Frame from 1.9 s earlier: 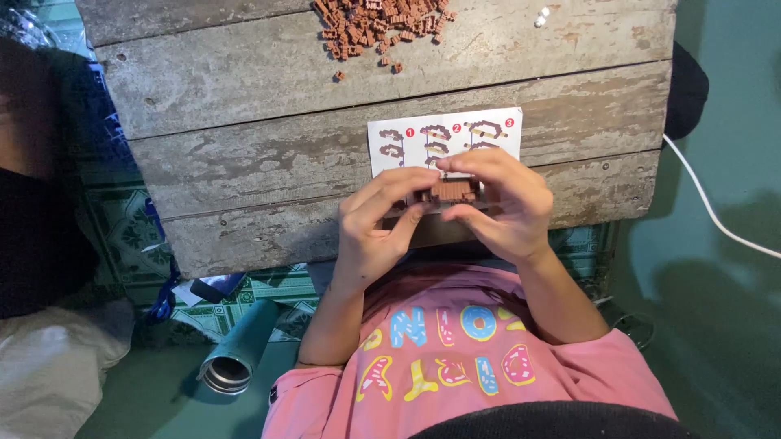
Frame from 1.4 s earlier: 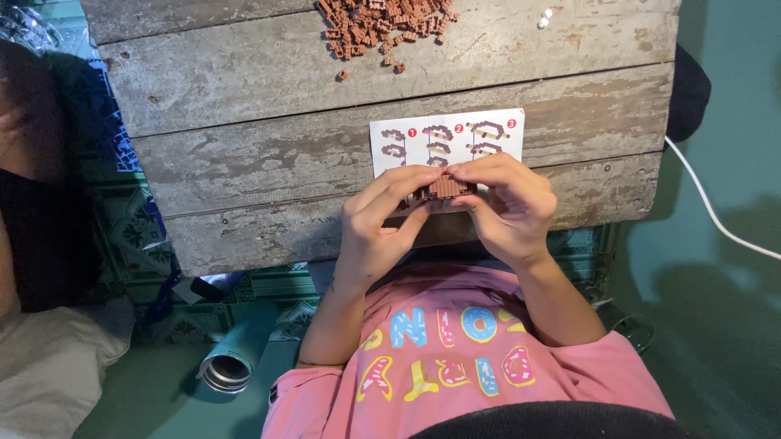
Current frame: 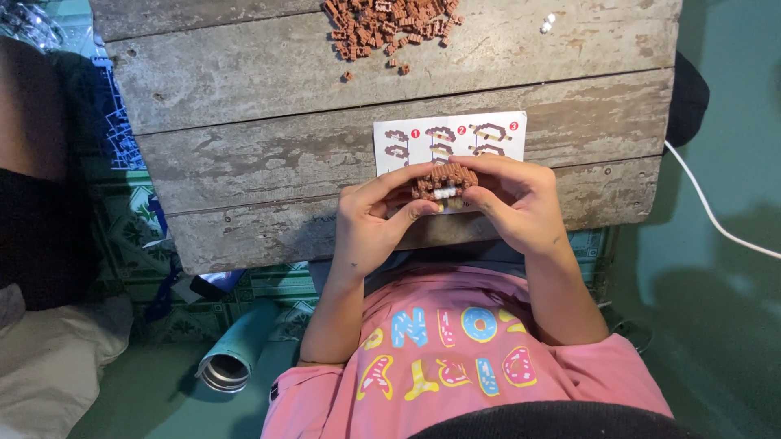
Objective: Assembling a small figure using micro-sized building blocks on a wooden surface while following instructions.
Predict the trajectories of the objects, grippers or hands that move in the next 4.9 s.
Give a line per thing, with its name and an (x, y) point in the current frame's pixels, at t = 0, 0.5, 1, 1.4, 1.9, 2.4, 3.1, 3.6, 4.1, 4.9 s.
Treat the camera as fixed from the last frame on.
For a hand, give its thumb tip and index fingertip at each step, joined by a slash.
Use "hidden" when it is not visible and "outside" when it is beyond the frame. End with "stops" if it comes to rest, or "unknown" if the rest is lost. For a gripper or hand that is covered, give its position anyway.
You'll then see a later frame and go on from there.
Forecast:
brown block figure with yellow feet: (445, 187) (443, 184) (443, 188) (441, 186) (437, 188) (436, 185) (424, 169) (410, 166) (371, 155) (418, 72)
left hand: (434, 203)/(430, 169) (439, 198)/(431, 168) (436, 196)/(429, 177) (438, 208)/(434, 160) (424, 212)/(426, 166) (435, 220)/(424, 157) (430, 178)/(423, 139) (413, 175)/(395, 148) (373, 165)/(351, 140) (426, 94)/(416, 41)
right hand: (463, 188)/(456, 162) (459, 193)/(454, 162) (451, 192)/(452, 168) (458, 188)/(462, 160) (465, 213)/(463, 162) (444, 217)/(458, 169) (444, 174)/(444, 153) (433, 188)/(422, 182) (384, 203)/(390, 205) outside

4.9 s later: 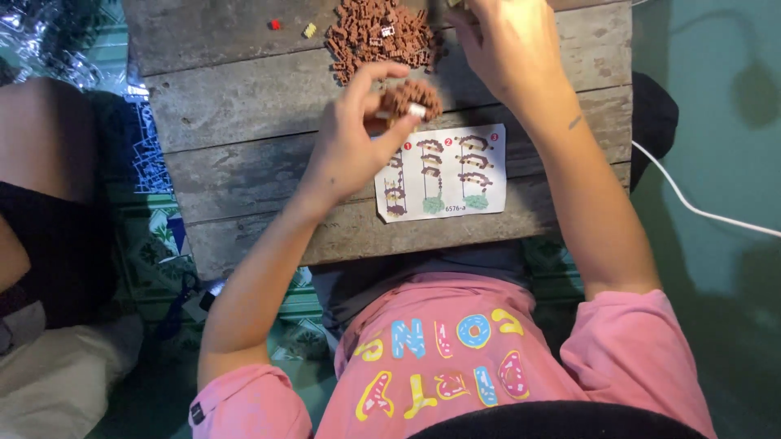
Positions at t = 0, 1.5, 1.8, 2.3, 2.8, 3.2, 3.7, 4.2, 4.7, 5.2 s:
brown block figure with yellow feet: (410, 104) (396, 81) (396, 77) (397, 83) (397, 79) (396, 83) (396, 78) (395, 69) (401, 57) (398, 81)
left hand: (418, 121)/(408, 79) (411, 87)/(413, 48) (405, 83)/(408, 57) (412, 88)/(413, 58) (410, 86)/(408, 58) (409, 84)/(411, 51) (394, 87)/(415, 51) (393, 85)/(412, 35) (409, 91)/(403, 21) (392, 95)/(416, 56)
right hand: (459, 16)/(472, 7) (415, 70)/(404, 55) (410, 72)/(409, 41) (413, 69)/(403, 59) (407, 70)/(409, 50) (412, 69)/(406, 63) (405, 76)/(402, 56) (399, 77)/(418, 40) (418, 46)/(421, 34) (400, 116)/(406, 81)

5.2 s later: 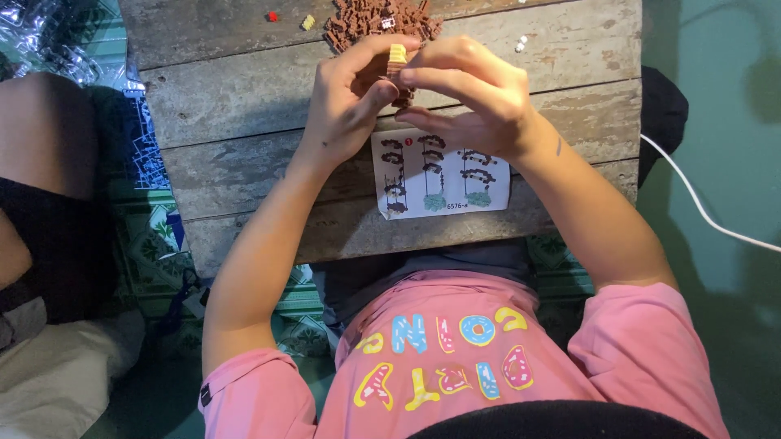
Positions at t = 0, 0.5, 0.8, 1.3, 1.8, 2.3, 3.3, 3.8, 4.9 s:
brown block figure with yellow feet: (398, 73) (397, 77) (394, 87) (389, 86) (390, 87) (389, 75) (324, 45) (275, 58) (340, 53)
flat brown and white block layer: hidden hidden hidden hidden hidden hidden (401, 78) (393, 69) (407, 97)
left hand: (392, 87)/(416, 47) (403, 94)/(421, 54) (402, 85)/(415, 80) (389, 90)/(407, 77) (375, 78)/(398, 62) (379, 56)/(398, 55) (297, 25)/(328, 24) (285, 14)/(271, 18) (342, 70)/(340, 44)
right hand: (400, 110)/(405, 73) (393, 108)/(416, 55) (389, 117)/(402, 70) (398, 93)/(389, 66) (390, 97)/(384, 52) (388, 88)/(397, 51) (412, 58)/(409, 50) (408, 51)/(410, 45) (420, 93)/(436, 87)

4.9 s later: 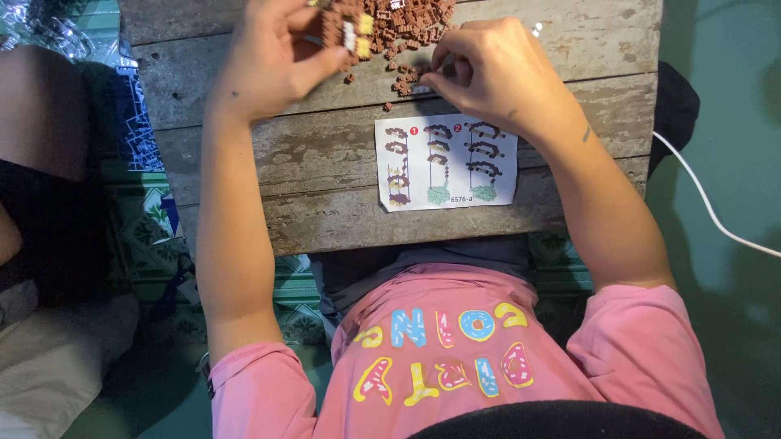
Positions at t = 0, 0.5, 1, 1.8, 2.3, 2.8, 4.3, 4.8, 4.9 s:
brown block figure with yellow feet: (347, 33) (315, 52) (288, 57) (285, 52) (285, 52) hidden (420, 53) (423, 61) (423, 61)
flat brown and white block layer: (415, 83) (409, 91) (419, 83) (430, 78) (430, 78) (418, 79) (430, 80) stops
left hand: (349, 52)/(347, 24) (307, 41)/(332, 9) (280, 21)/(283, 22) (420, 85)/(410, 88) (421, 85)/(414, 89) (347, 40)/(352, 38) (414, 69)/(430, 22) (429, 73)/(439, 29) (425, 71)/(440, 32)
right hand: (428, 79)/(446, 74) (408, 100)/(405, 84) (441, 63)/(443, 61) (447, 76)/(458, 82) (452, 78)/(458, 82) (455, 79)/(456, 84) (433, 60)/(464, 21) (444, 53)/(448, 34) (446, 51)/(445, 33)

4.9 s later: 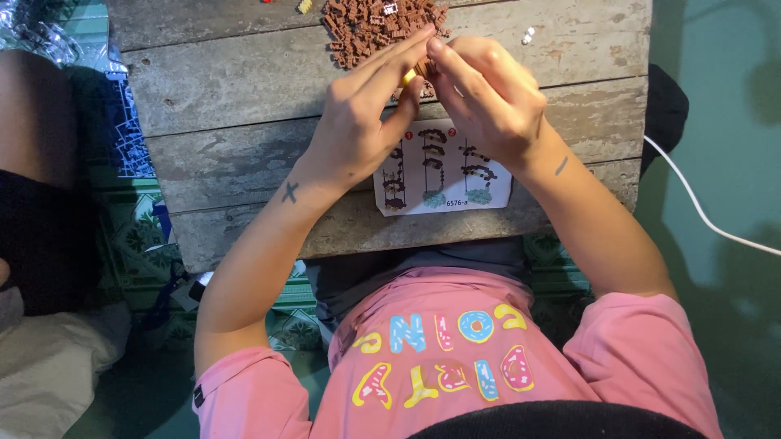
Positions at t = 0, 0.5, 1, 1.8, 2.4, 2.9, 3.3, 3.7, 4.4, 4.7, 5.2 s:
left hand: (420, 80)/(434, 42) (420, 74)/(425, 37) (431, 80)/(433, 38) (422, 81)/(427, 34) (431, 82)/(431, 49) (420, 82)/(426, 70) (426, 82)/(426, 62) (421, 73)/(426, 35) (421, 69)/(434, 62) (421, 77)/(428, 24) (431, 87)/(421, 40)
right hand: (440, 60)/(439, 43) (441, 55)/(432, 39) (437, 57)/(436, 33) (436, 61)/(442, 34) (431, 70)/(428, 46) (433, 61)/(424, 45) (429, 60)/(415, 43) (418, 59)/(411, 35) (435, 63)/(416, 38) (435, 61)/(427, 36) (429, 63)/(428, 35)

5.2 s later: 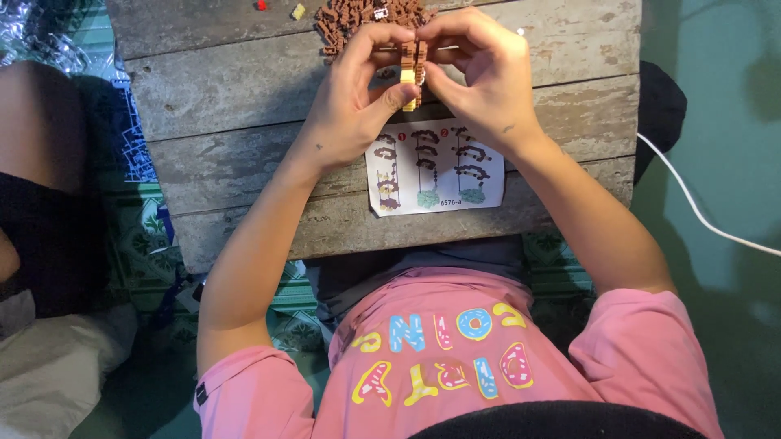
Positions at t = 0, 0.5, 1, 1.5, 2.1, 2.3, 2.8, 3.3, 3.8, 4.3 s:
brown block figure with yellow feet: (411, 73) (414, 80) (413, 79) (392, 67) (340, 48) (362, 61) (396, 69) (331, 67) (310, 76) (290, 84)
curved brown and white block layer: hidden (430, 75) (426, 77) (434, 57) (431, 62) (438, 73) (444, 76) (450, 80) (450, 80) (459, 82)
left hand: (423, 87)/(412, 41) (424, 96)/(418, 52) (422, 103)/(413, 53) (401, 87)/(395, 36) (330, 27)/(342, 4) (355, 40)/(370, 19) (393, 63)/(409, 36) (332, 50)/(335, 38) (365, 52)/(370, 49) (459, 98)/(442, 59)
right hand: (422, 63)/(420, 36) (423, 70)/(423, 47) (417, 71)/(422, 51) (438, 65)/(446, 51) (450, 46)/(440, 25) (454, 60)/(453, 45) (403, 81)/(405, 77) (454, 53)/(459, 51) (494, 62)/(497, 70) (492, 66)/(492, 66)

